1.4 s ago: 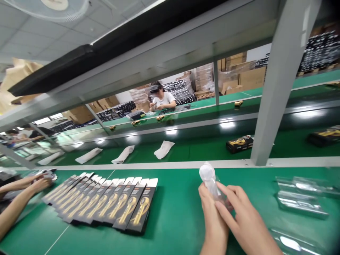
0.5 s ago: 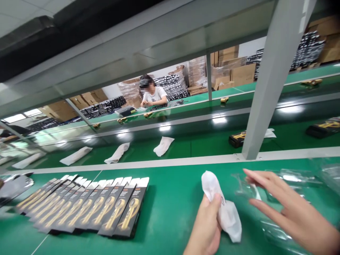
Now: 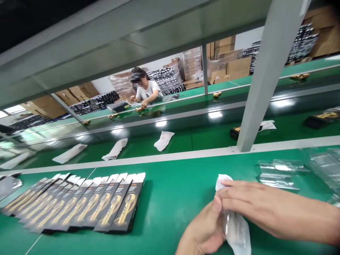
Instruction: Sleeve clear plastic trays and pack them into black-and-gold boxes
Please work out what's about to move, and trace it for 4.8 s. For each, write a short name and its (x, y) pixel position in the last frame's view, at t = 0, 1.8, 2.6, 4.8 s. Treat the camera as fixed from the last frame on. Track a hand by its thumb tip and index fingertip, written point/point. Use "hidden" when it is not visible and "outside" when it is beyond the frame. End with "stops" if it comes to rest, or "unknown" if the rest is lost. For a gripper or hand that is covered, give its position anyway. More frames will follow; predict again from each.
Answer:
white-wrapped product: (233, 216) (233, 198) (247, 214) (202, 127)
white-wrapped product: (164, 140) (164, 140) (164, 140) (209, 193)
clear plastic tray: (232, 216) (243, 194) (259, 216) hidden
black-and-gold box: (128, 205) (195, 214) (212, 226) (188, 138)
left hand: (218, 195)/(238, 191) (201, 232)/(186, 203) outside/(207, 214) (200, 176)/(200, 175)
right hand: (244, 212)/(216, 205) (245, 193)/(235, 186) (259, 215)/(248, 211) (275, 236)/(259, 216)

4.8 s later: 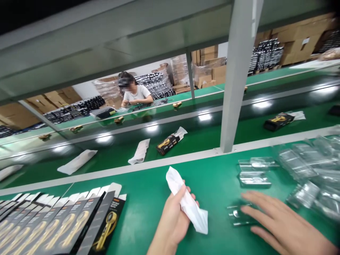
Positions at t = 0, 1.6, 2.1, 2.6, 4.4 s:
white-wrapped product: (187, 200) hidden (214, 199) (217, 211) (196, 171)
clear plastic tray: (242, 214) hidden (224, 198) (225, 213) (200, 174)
black-and-gold box: (108, 227) (149, 235) (178, 231) (182, 222) (167, 179)
left hand: (183, 183)/(184, 181) (153, 229)/(152, 210) outside/(173, 211) (188, 241)/(176, 212) (179, 194)/(174, 173)

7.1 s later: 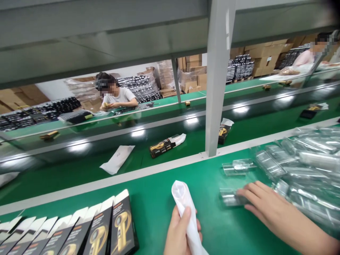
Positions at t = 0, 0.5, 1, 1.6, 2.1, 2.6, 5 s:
white-wrapped product: (188, 217) (193, 224) (216, 236) (208, 225) (215, 220) (221, 216) (160, 144)
white-wrapped product: (117, 159) (117, 159) (117, 159) (117, 159) (117, 159) (117, 159) (175, 207)
clear plastic tray: (235, 197) (243, 199) (218, 236) (214, 225) (222, 217) (228, 210) hidden
black-and-gold box: (123, 226) (123, 226) (123, 226) (123, 226) (110, 236) (177, 241) (143, 154)
left hand: (189, 204)/(192, 209) (193, 207)/(190, 206) (201, 215)/(218, 209) (209, 218)/(209, 200) (138, 220)/(121, 209) outside/(168, 228) (175, 187)/(176, 187)
right hand: (245, 204)/(238, 196) (255, 213)/(253, 211) (233, 241)/(226, 243) (224, 219)/(217, 197) unknown

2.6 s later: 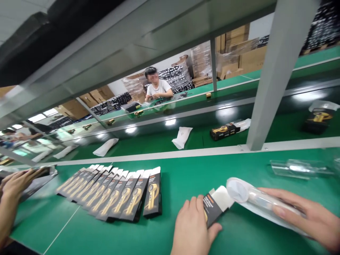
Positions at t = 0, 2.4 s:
white-wrapped product: (263, 204) (197, 128)
white-wrapped product: (182, 137) (216, 180)
black-and-gold box: (210, 210) (182, 135)
left hand: (216, 228)/(202, 198) (210, 167)/(210, 168)

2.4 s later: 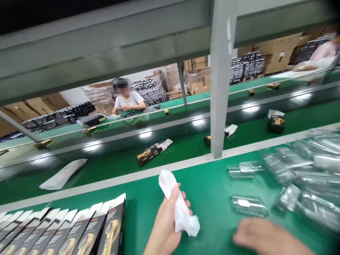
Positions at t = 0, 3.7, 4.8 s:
white-wrapped product: (178, 203) (204, 215) (208, 234)
clear plastic tray: (250, 205) (222, 207) (228, 231)
black-and-gold box: (113, 230) (177, 237) outside
left hand: (179, 186)/(180, 186) outside/(170, 228) outside/(184, 237)

